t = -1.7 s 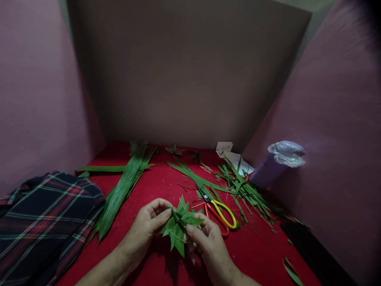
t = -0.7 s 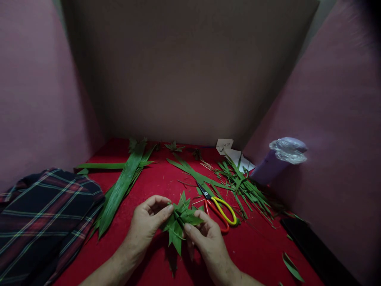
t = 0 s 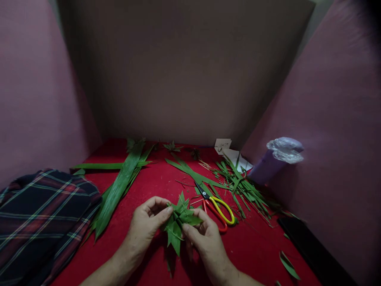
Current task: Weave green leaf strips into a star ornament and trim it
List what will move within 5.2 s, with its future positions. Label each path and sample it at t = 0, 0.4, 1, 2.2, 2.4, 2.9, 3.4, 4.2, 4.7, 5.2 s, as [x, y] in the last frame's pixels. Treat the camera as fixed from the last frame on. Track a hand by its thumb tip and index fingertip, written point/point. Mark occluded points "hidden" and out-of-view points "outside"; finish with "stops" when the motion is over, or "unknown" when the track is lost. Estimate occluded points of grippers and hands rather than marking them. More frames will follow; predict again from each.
green woven leaf star ornament: [178, 218] [178, 218] [177, 216] [172, 215] [170, 213] [171, 214] [172, 216] [172, 218] [167, 213] [166, 211]
left hand: [174, 208]/[170, 207] [174, 206]/[170, 207] [171, 208]/[169, 203] [168, 208]/[166, 204] [165, 205]/[164, 201] [166, 206]/[165, 202] [169, 208]/[166, 205] [170, 215]/[171, 213] [165, 204]/[163, 200] [164, 202]/[162, 197]
right hand: [182, 222]/[185, 218] [181, 221]/[185, 217] [182, 223]/[184, 218] [182, 223]/[180, 223] [180, 224]/[180, 227] [180, 224]/[181, 230] [180, 227]/[179, 227] unknown

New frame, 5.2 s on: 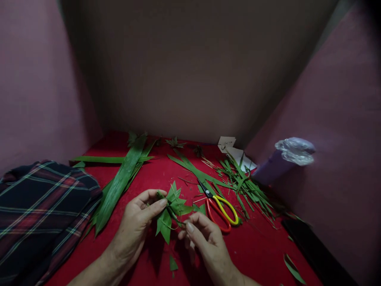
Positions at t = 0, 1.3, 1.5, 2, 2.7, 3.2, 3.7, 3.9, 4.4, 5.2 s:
green woven leaf star ornament: [170, 209] [164, 200] [171, 206] [172, 209] [174, 210] [175, 209] [174, 211] [174, 212] stops
left hand: [168, 200]/[166, 194] [162, 193]/[159, 185] [168, 199]/[165, 192] [175, 208]/[169, 197] [174, 210]/[172, 198] [174, 210]/[172, 198] [172, 202]/[171, 198] [171, 200]/[172, 199] [169, 201]/[173, 196] [171, 201]/[174, 196]
right hand: [186, 222]/[186, 229] [193, 233]/[191, 217] [187, 227]/[183, 230] [185, 228]/[181, 231] [184, 229]/[183, 237] [186, 229]/[184, 237] [185, 229]/[185, 239] [185, 229]/[184, 239] [184, 230]/[185, 238] [188, 233]/[188, 241]

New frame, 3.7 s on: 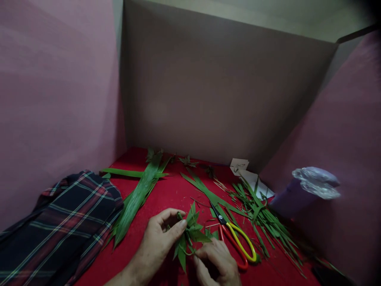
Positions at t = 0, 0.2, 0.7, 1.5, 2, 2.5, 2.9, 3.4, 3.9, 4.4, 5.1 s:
green woven leaf star ornament: [189, 231] [189, 232] [188, 234] [188, 235] [189, 236] [188, 234] [192, 243] [199, 266] [187, 234] [204, 241] [208, 237]
left hand: [188, 220]/[187, 217] [188, 219]/[188, 217] [187, 219]/[189, 215] [188, 220]/[190, 215] [188, 221]/[190, 216] [186, 220]/[188, 211] [190, 229]/[192, 220] [199, 241]/[198, 232] [184, 218]/[182, 214] [203, 226]/[194, 219] [199, 227]/[199, 215]
right hand: [199, 253]/[198, 265] [199, 254]/[198, 266] [198, 255]/[198, 264] [202, 259]/[202, 270] [200, 260]/[202, 270] [201, 253]/[201, 253] [214, 251]/[207, 241] [220, 234]/[212, 228] [210, 241]/[200, 229] [210, 250]/[203, 240] [215, 243]/[208, 236]

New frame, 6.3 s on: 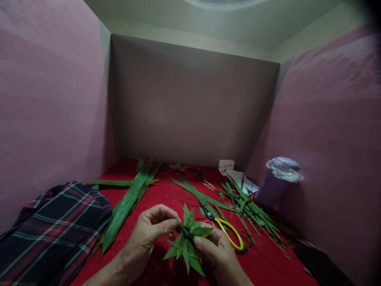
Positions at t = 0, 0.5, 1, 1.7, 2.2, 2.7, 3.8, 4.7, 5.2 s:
green woven leaf star ornament: [188, 235] [188, 236] [188, 236] [187, 237] [187, 237] [186, 238] [187, 238] [191, 226] [177, 220]
left hand: [179, 222]/[178, 218] [177, 223]/[179, 216] [177, 222]/[178, 217] [177, 220]/[179, 219] [177, 222]/[179, 220] [175, 221]/[178, 218] [177, 223]/[177, 219] [183, 225]/[183, 214] [176, 217]/[175, 211]

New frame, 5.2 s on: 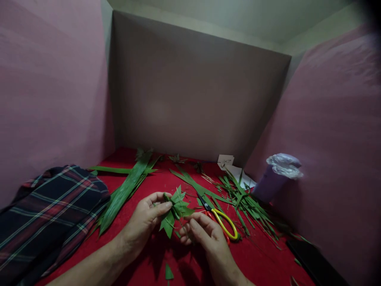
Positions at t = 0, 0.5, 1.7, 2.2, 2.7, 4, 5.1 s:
green woven leaf star ornament: [174, 207] [171, 203] [163, 201] [168, 199] [165, 200] [176, 203] [176, 203]
left hand: [174, 204]/[172, 198] [170, 198]/[168, 193] [157, 191]/[157, 183] [162, 195]/[167, 196] [155, 197]/[155, 204] [154, 214]/[153, 222] [153, 214]/[153, 222]
right hand: [189, 220]/[184, 221] [184, 227]/[184, 232] [185, 238]/[187, 244] [186, 237]/[186, 243] [181, 247]/[182, 255] [178, 244]/[180, 257] [178, 245]/[179, 254]

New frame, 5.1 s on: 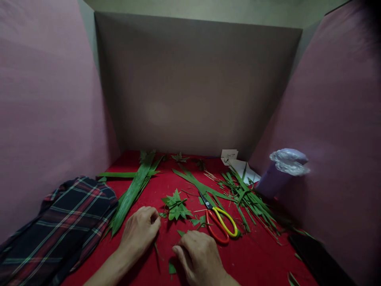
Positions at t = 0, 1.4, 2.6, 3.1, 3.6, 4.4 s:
left hand: [156, 216]/[158, 223] [161, 215]/[161, 221] [162, 217]/[161, 226] [162, 216]/[161, 225] [162, 217]/[162, 224] [163, 196]/[162, 199]
right hand: [179, 245]/[181, 252] [179, 247]/[181, 253] [179, 247]/[181, 253] [179, 248]/[181, 254] [192, 214]/[194, 228] [182, 185]/[180, 191]

